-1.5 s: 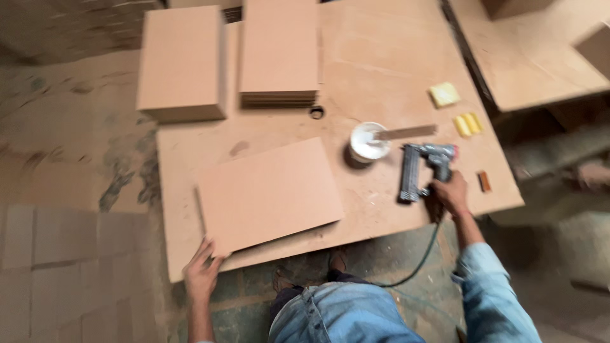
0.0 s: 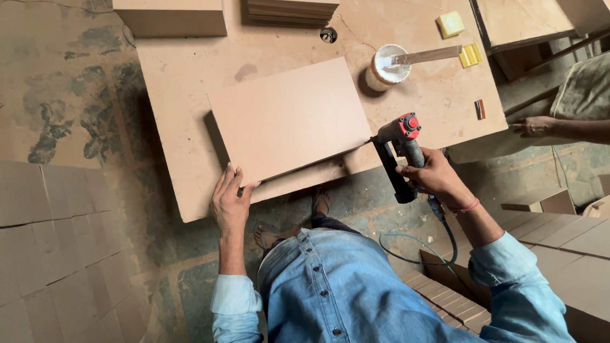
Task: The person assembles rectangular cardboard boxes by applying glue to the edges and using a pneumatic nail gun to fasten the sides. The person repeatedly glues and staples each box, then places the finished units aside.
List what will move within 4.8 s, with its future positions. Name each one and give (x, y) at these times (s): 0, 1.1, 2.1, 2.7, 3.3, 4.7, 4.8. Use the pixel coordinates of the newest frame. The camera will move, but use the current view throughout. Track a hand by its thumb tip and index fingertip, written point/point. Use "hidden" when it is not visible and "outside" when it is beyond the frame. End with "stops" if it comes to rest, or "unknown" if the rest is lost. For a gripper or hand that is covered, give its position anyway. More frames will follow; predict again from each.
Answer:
red and grey pneumatic nail gun: (400, 151) (365, 163) (322, 179) (277, 191) (278, 193) (394, 146) (397, 138)
left hand: (253, 185)/(239, 168) (256, 184)/(240, 169) (252, 183)/(241, 168) (243, 184)/(241, 169) (243, 184)/(241, 169) (253, 158)/(230, 145) (252, 141)/(226, 133)
right hand: (397, 169)/(402, 165) (365, 184)/(370, 178) (323, 201)/(327, 192) (282, 214)/(287, 208) (282, 216)/(288, 208) (380, 160)/(388, 160) (383, 156)/(389, 154)

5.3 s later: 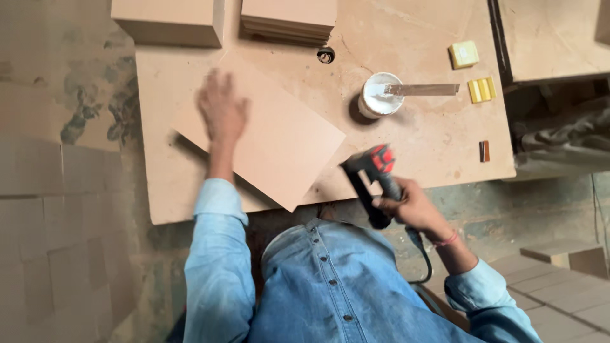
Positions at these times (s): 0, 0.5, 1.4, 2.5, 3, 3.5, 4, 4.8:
red and grey pneumatic nail gun: (374, 181) (386, 143) (374, 142) (372, 136) (365, 150) (360, 156) (357, 159) (339, 184)
left hand: (249, 99)/(229, 73) (339, 149)/(334, 126) (244, 61)/(216, 55) (245, 60)/(220, 55) (324, 179)/(309, 146) (312, 175)/(309, 156) (312, 175)/(309, 157) (296, 203)/(290, 189)
right hand: (376, 203)/(378, 193) (389, 164)/(387, 153) (376, 164)/(379, 158) (380, 159)/(382, 151) (374, 172)/(369, 159) (370, 179)/(369, 168) (367, 182)/(366, 171) (351, 208)/(351, 198)

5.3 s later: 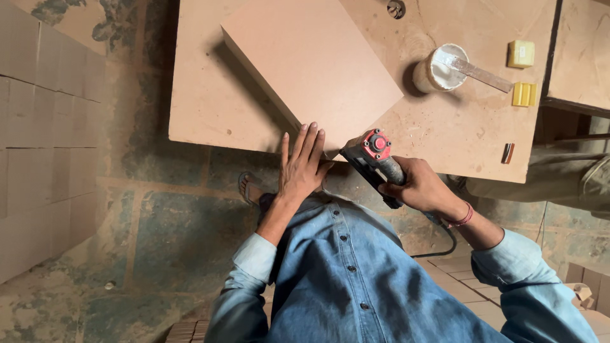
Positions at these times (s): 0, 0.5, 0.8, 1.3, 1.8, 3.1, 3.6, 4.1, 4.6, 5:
rectangular brown cardboard box: (312, 69) (313, 67) (312, 66) (288, 80) (288, 83) (296, 78) stops
red and grey pneumatic nail gun: (376, 164) (375, 165) (382, 161) (423, 149) (432, 158) (431, 75) (419, 98) (407, 123) (406, 128) (394, 154)
left hand: (331, 165)/(320, 131) (334, 165)/(321, 130) (340, 161)/(323, 131) (230, 149)/(233, 128) (259, 39)/(231, 8) (376, 99)/(376, 74) (366, 129)/(367, 100) (360, 148)/(356, 125) (359, 149)/(353, 128) (347, 163)/(336, 123)
right hand: (384, 189)/(384, 178) (382, 191)/(384, 178) (387, 187)/(386, 172) (417, 173)/(418, 158) (425, 180)/(425, 164) (439, 100)/(437, 90) (429, 123)/(427, 112) (422, 147)/(413, 134) (420, 151)/(415, 139) (411, 176)/(406, 166)

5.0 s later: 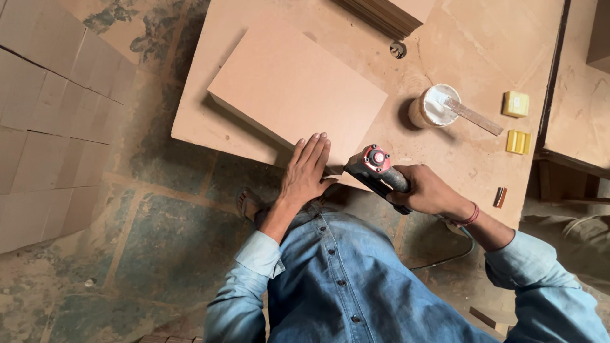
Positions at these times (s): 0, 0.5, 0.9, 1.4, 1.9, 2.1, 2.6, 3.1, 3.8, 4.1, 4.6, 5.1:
rectangular brown cardboard box: (296, 95) (298, 96) (297, 98) (344, 76) (324, 103) (313, 114) (315, 110) stops
red and grey pneumatic nail gun: (377, 175) (402, 173) (440, 180) (405, 201) (400, 186) (427, 197) (418, 171) (418, 164) (387, 163) (362, 163) (354, 161) (308, 159)
left hand: (334, 181)/(327, 141) (340, 179)/(328, 142) (353, 144)/(352, 122) (364, 97)/(360, 70) (299, 116)/(290, 82) (319, 161)/(323, 133) (359, 161)/(364, 144) (366, 158)/(374, 148) (334, 157)/(337, 145) (322, 158)/(323, 144) (320, 158)/(322, 145) (273, 160)/(268, 139)
right hand: (391, 198)/(388, 189) (402, 197)/(398, 184) (415, 193)/(415, 184) (382, 221)/(384, 212) (363, 201)/(373, 198) (391, 206)/(396, 205) (401, 197)/(404, 186) (403, 198)/(406, 187) (381, 201)/(383, 186) (363, 201)/(367, 187) (359, 199)/(365, 189) (325, 200)/(330, 189)

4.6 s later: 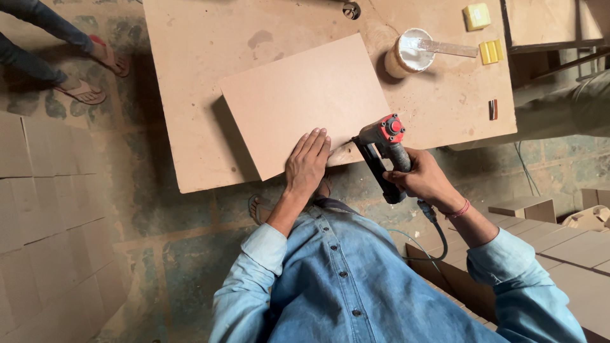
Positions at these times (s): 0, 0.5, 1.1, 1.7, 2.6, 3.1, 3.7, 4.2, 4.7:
rectangular brown cardboard box: (305, 105) (305, 105) (304, 108) (302, 107) (308, 128) (365, 83) (272, 112) (298, 99) (268, 93)
red and grey pneumatic nail gun: (385, 152) (351, 167) (323, 180) (309, 185) (443, 124) (444, 93) stops
flat wooden glue stick: (447, 49) (447, 49) (447, 49) (447, 49) (447, 49) (447, 49) (440, 55) (424, 81) (367, 66)
left hand: (330, 151)/(327, 138) (288, 172)/(276, 156) (269, 178)/(261, 161) (256, 182)/(261, 161) (274, 181)/(245, 170) (328, 161)/(287, 111) (214, 151)/(196, 139) (213, 143)/(201, 124) (190, 119)/(183, 99)
right hand: (386, 175)/(387, 163) (358, 190)/(357, 177) (327, 205)/(331, 195) (316, 210)/(321, 202) (444, 123)/(442, 122) (455, 95)/(457, 92) (444, 74)/(450, 65) (427, 92)/(421, 92) (374, 81)/(369, 60)

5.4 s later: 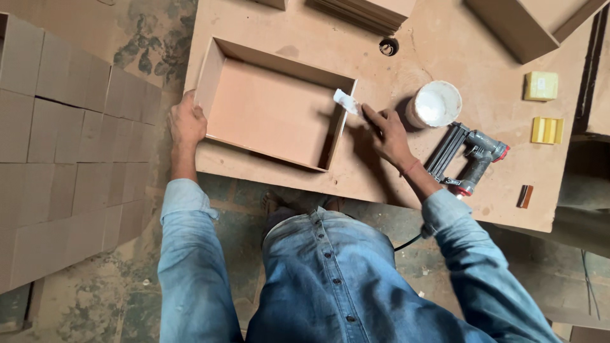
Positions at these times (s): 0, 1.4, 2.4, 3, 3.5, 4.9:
rectangular brown cardboard box: (274, 105) (291, 122) (281, 124) (267, 103) (263, 111) (262, 111)
flat wooden glue stick: (360, 111) (338, 184) (211, 189) (320, 194) (313, 201) (293, 211)
left hand: (198, 108)/(196, 89) (209, 141)/(211, 132) (202, 124)/(213, 94) (289, 179)/(284, 175) (247, 138)/(247, 124) (232, 158)/(228, 130)
right hand: (373, 135)/(365, 111) (331, 211)/(337, 186) (217, 218)/(204, 189) (325, 203)/(323, 188) (318, 221)/(313, 198) (301, 220)/(294, 204)

